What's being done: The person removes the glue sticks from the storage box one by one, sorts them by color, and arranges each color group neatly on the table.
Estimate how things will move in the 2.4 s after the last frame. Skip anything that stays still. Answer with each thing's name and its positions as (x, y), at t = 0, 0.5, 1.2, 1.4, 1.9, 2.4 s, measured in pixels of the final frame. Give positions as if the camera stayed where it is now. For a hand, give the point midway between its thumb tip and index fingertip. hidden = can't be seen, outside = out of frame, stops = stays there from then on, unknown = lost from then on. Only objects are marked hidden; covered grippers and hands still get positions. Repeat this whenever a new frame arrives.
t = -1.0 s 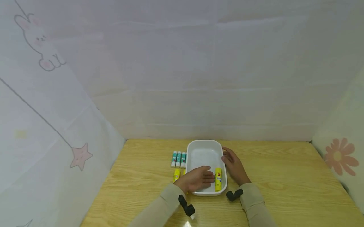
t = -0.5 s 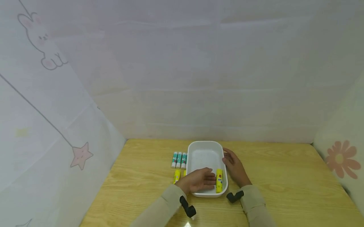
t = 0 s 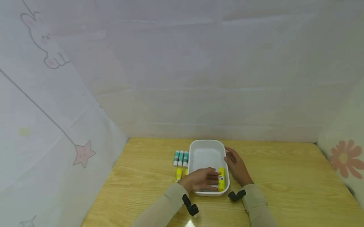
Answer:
yellow glue stick: (222, 180) (222, 178) (221, 178) (220, 176) (219, 173) (218, 168)

